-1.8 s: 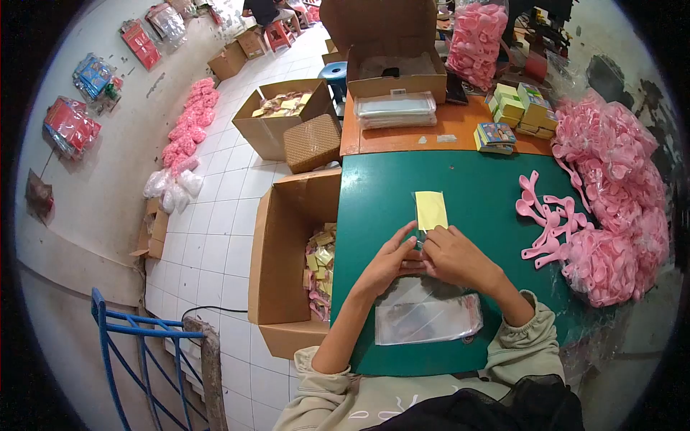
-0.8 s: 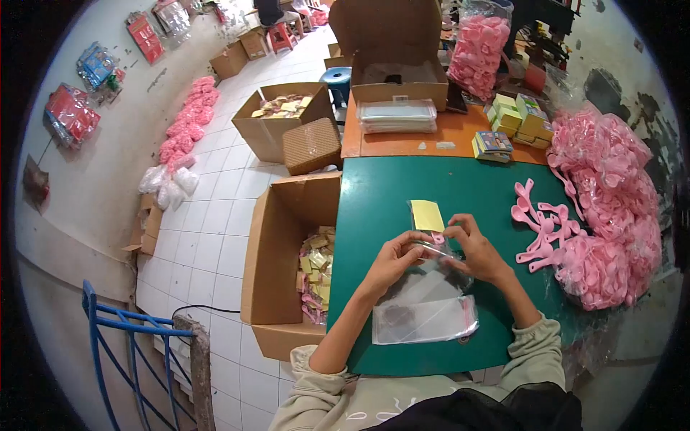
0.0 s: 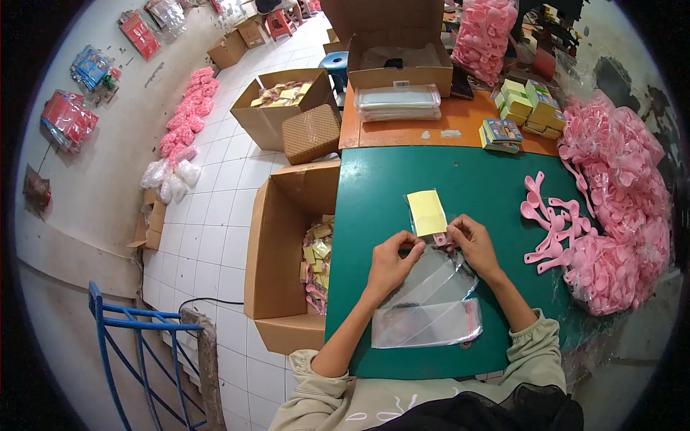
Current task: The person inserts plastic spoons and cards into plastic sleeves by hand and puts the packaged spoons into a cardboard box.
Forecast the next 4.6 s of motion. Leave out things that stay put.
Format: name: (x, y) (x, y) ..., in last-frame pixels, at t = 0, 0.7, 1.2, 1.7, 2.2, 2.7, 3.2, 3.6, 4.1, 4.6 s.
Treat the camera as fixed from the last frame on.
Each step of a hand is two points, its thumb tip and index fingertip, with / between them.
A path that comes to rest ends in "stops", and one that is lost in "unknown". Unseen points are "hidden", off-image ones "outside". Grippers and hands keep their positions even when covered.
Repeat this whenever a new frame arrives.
clear packet with yellow card and pink spoon: (428, 218) (426, 217) (333, 201) hidden hidden hidden hidden hidden hidden hidden
pink plastic spoon: (534, 191) (534, 191) (534, 191) (533, 187) (466, 241) (464, 226) (456, 233) (450, 240) (444, 259) (418, 246)
clear plastic sleeve: (415, 276) (415, 276) (415, 276) (431, 266) (429, 272) (420, 269) (425, 269) (426, 268) (441, 264) (430, 232)
left hand: (421, 244)/(416, 243) (421, 246)/(413, 235) (333, 227)/(319, 207) (436, 263)/(431, 248) (428, 255)/(425, 249) (419, 244)/(415, 235) (428, 251)/(423, 237) (427, 251)/(424, 235) (430, 234)/(436, 233) (430, 207)/(440, 215)
right hand: (448, 227)/(448, 232) (444, 225)/(448, 223) (514, 203)/(516, 193) (539, 195)/(539, 192) (475, 222)/(473, 211) (483, 205)/(484, 198) (472, 212)/(479, 203) (466, 218)/(472, 209) (455, 231)/(463, 221) (468, 203)/(444, 207)

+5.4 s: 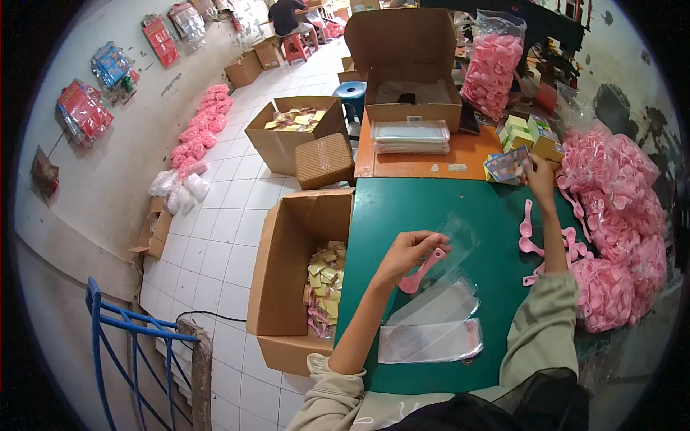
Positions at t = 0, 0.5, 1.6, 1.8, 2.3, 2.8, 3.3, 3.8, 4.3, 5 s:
pink plastic spoon: (423, 270) (427, 279) (452, 256) (453, 256) hidden hidden hidden (443, 275) (446, 274) (450, 272)
clear plastic sleeve: (439, 254) (444, 268) (449, 249) (446, 244) (440, 241) (441, 245) (436, 259) (435, 257) (434, 253) (438, 252)
picture card with yellow back: (509, 165) (471, 255) (447, 246) (450, 237) (446, 233) (443, 240) (434, 257) (431, 253) (435, 248) (439, 246)
left hand: (438, 235)/(445, 240) (450, 251)/(451, 256) (430, 251)/(419, 218) (426, 262)/(418, 251) (417, 266)/(412, 248) (424, 267)/(425, 249) (431, 279)/(427, 252) (425, 281)/(437, 272) (422, 273)/(435, 269) (429, 278)/(424, 275)
right hand: (523, 158)/(521, 163) (482, 252)/(483, 248) (470, 249)/(474, 242) (450, 273)/(444, 254) (430, 276)/(433, 267) (429, 282)/(433, 273) (440, 307)/(443, 299) (631, 266)/(633, 252) (444, 284)/(449, 268) (454, 266)/(458, 266)

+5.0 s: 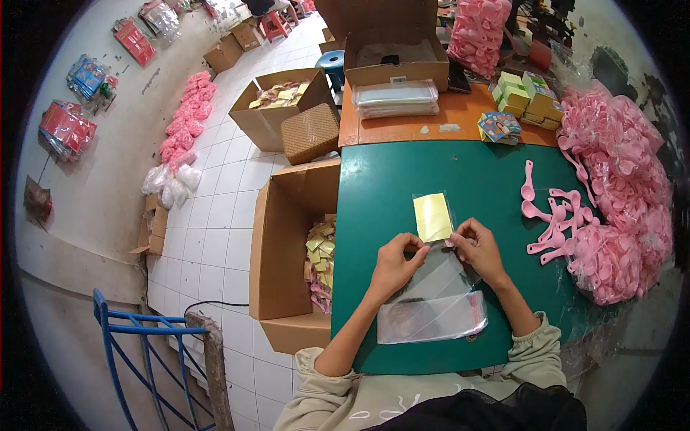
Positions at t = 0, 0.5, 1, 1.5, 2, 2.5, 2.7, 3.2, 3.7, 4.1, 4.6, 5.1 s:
clear plastic sleeve: (433, 221) (433, 225) (299, 249) hidden hidden hidden hidden hidden hidden hidden hidden hidden
picture card with yellow back: (432, 217) (432, 221) (299, 248) hidden hidden hidden hidden hidden hidden hidden hidden hidden
pink plastic spoon: (537, 213) (537, 213) (537, 213) (520, 204) (479, 244) (470, 217) (466, 223) (452, 242) (427, 238) (426, 242) (427, 249) (428, 261)
clear plastic sleeve: (425, 277) (425, 277) (425, 277) (432, 268) (427, 268) (430, 258) (431, 260) (440, 256) (440, 211) (442, 215) (444, 231) (445, 250)
picture card with yellow back: hidden hidden hidden hidden hidden hidden hidden (500, 122) (500, 122) (500, 126) (487, 177) (485, 224)
left hand: (426, 250)/(420, 247) (420, 247)/(417, 227) (293, 263)/(287, 249) (443, 255)/(440, 238) (433, 243)/(431, 237) (437, 238)/(434, 224) (440, 242)/(437, 225) (438, 235)/(444, 231) (433, 194)/(445, 200) (434, 199)/(446, 204) (439, 210)/(448, 212) (445, 223)/(452, 225)
right hand: (451, 236)/(457, 236) (459, 237)/(455, 228) (657, 225)/(661, 215) (525, 211)/(522, 199) (490, 236)/(486, 233) (487, 205)/(500, 189) (484, 208)/(495, 195) (467, 225)/(477, 208) (484, 142)/(476, 147) (509, 124)/(514, 115) (510, 174)/(511, 163) (511, 213)/(511, 202)

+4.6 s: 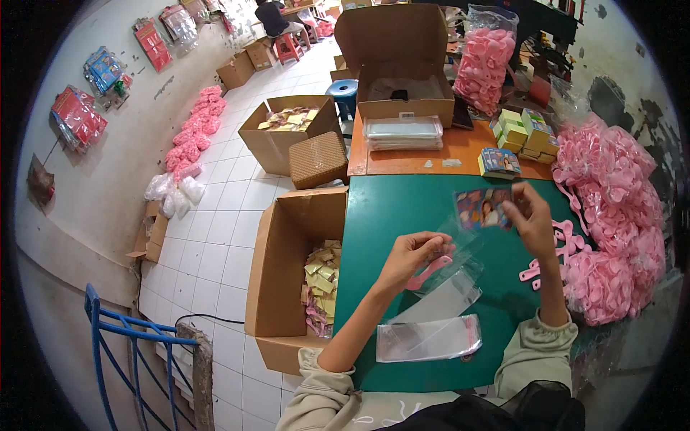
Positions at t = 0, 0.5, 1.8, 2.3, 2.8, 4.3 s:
pink plastic spoon: (428, 273) (427, 279) (449, 272) hidden hidden (450, 277)
picture card with yellow back: (484, 209) (481, 250) (449, 265) (439, 247) (439, 253) (437, 253)
left hand: (440, 238)/(448, 240) (445, 250)/(451, 251) (423, 276)/(414, 242) (423, 283)/(424, 264) (429, 284)/(428, 264) (428, 288)/(426, 281)
right hand: (505, 206)/(506, 196) (504, 240)/(505, 231) (472, 268)/(478, 268) (446, 301)/(446, 290) (439, 308)/(441, 299) (457, 276)/(457, 275)

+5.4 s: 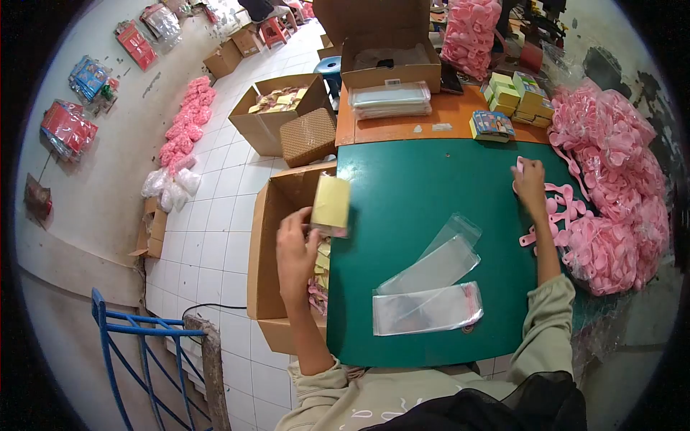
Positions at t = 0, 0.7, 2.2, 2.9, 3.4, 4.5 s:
pink plastic spoon: (520, 172) (485, 199) (453, 200) (396, 224) (403, 230) (445, 223)
clear plastic sleeve: (442, 248) (434, 235) (436, 215) (401, 187) (405, 210) (444, 210)
picture card with yellow back: hidden (490, 121) (490, 121) (494, 123) (456, 180) (442, 207)
left hand: (317, 229)/(309, 210) (448, 224)/(444, 209) (436, 199)/(446, 214) (404, 178)/(418, 187) (415, 186)/(428, 195) (427, 217)/(427, 200)
right hand: (517, 168)/(521, 156) (495, 173)/(495, 163) (471, 173)/(479, 168) (508, 126)/(515, 120) (479, 172)/(475, 164) (464, 208)/(476, 206)

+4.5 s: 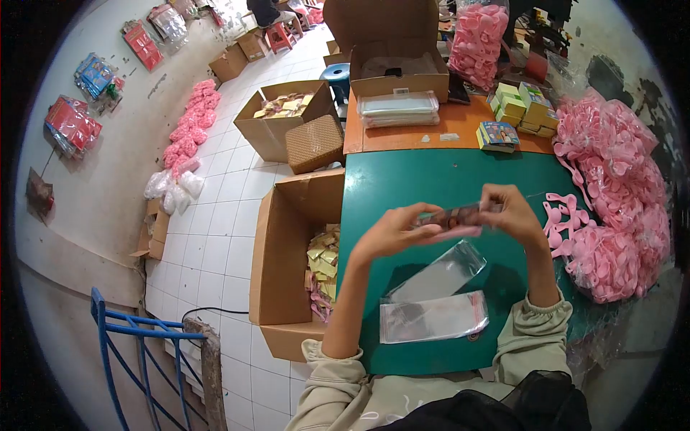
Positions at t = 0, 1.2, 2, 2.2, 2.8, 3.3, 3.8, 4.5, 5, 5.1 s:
pink plastic spoon: (455, 233) hidden (437, 244) (442, 247) (437, 247) (433, 248) (444, 241) (449, 248) (448, 250) (443, 253)
clear plastic sleeve: (458, 221) (432, 215) (428, 228) (431, 231) (431, 233) (427, 229) (435, 226) (437, 229) (435, 229) (432, 231)
picture card with yellow back: (453, 218) (432, 202) (429, 220) (430, 222) (429, 225) (426, 221) (433, 219) (436, 225) (434, 225) (430, 226)
left hand: (437, 226)/(436, 210) (417, 248)/(413, 222) (417, 251)/(413, 225) (425, 257)/(425, 233) (422, 261)/(426, 234) (412, 252)/(422, 247) (423, 252)/(433, 241) (429, 255)/(422, 254) (430, 253)/(422, 234) (423, 256)/(416, 235)
right hand: (473, 218)/(484, 217) (429, 256)/(432, 246) (477, 285)/(479, 276) (463, 276)/(466, 264) (426, 281)/(428, 273) (620, 249)/(621, 245) (455, 258)/(458, 241) (457, 241)/(459, 243) (453, 244)/(451, 231) (455, 245)/(452, 230)

